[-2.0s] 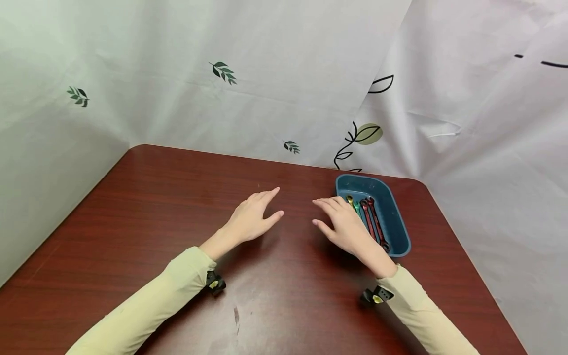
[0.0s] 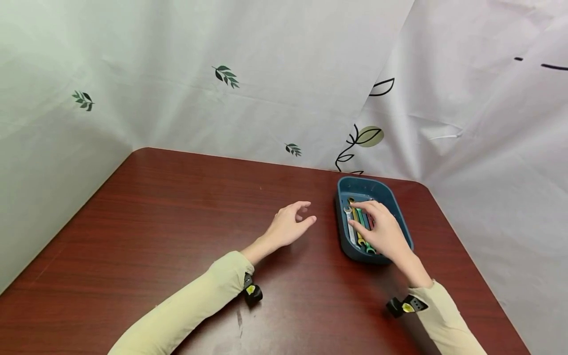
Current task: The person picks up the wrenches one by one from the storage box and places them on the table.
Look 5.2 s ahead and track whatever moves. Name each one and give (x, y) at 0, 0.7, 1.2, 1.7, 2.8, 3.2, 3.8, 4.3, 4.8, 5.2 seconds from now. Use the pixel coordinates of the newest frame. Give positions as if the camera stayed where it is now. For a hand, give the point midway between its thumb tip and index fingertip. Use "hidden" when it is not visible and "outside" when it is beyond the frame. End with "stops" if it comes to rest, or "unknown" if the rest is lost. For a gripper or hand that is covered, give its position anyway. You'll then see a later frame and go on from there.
left hand: (310, 211) (319, 211) (326, 209) (330, 204) (339, 201) (343, 201) (344, 203) (346, 203) (351, 201) (355, 202)
right hand: (348, 215) (362, 215) (371, 216) (379, 216) (390, 215) (394, 214) stops

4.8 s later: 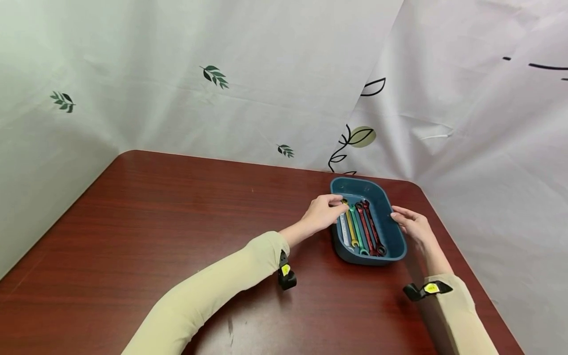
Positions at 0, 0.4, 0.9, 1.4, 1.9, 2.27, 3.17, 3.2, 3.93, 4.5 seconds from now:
left hand: (344, 202) (349, 203) (354, 200) (360, 203) (364, 205) (367, 206) (371, 211) stops

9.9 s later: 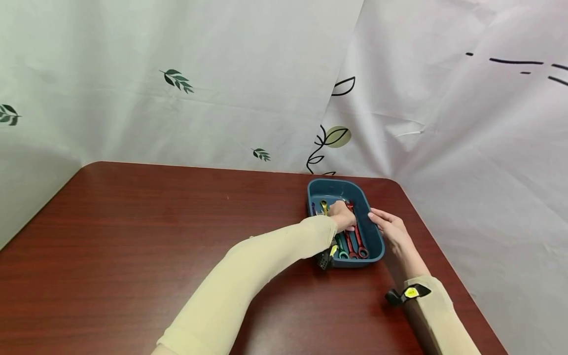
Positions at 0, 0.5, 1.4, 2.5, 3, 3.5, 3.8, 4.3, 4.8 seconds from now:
dark red combination wrench: (357, 230) (357, 230) (357, 228) (357, 224) (358, 221) (359, 220) (360, 218) (357, 216) (354, 216)
left hand: (349, 220) (348, 220) (355, 222) (355, 216) (355, 214) (357, 213) (359, 212) (355, 209) (352, 208)

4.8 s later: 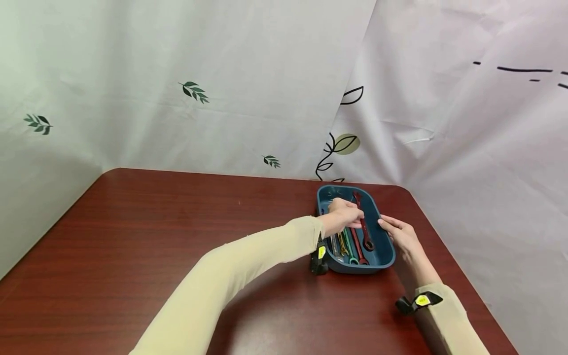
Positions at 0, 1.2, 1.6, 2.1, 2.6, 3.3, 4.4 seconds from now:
dark red combination wrench: (363, 221) (350, 218) (346, 218) (341, 217) (336, 216) (328, 216) (314, 218)
left hand: (361, 213) (348, 209) (343, 209) (339, 208) (333, 206) (324, 206) (309, 209)

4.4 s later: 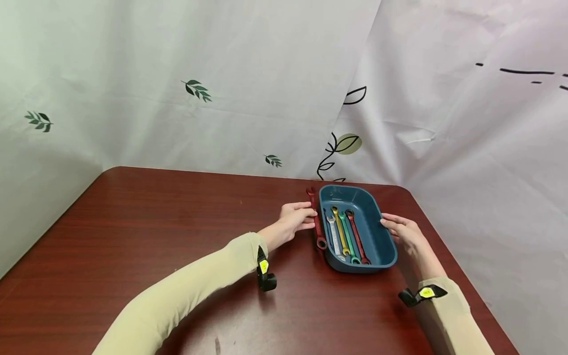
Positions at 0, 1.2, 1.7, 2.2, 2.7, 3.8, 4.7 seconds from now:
dark red combination wrench: (317, 218) (312, 228) (313, 232) (313, 234) stops
left hand: (311, 209) (307, 222) (309, 224) (308, 227) (308, 229) stops

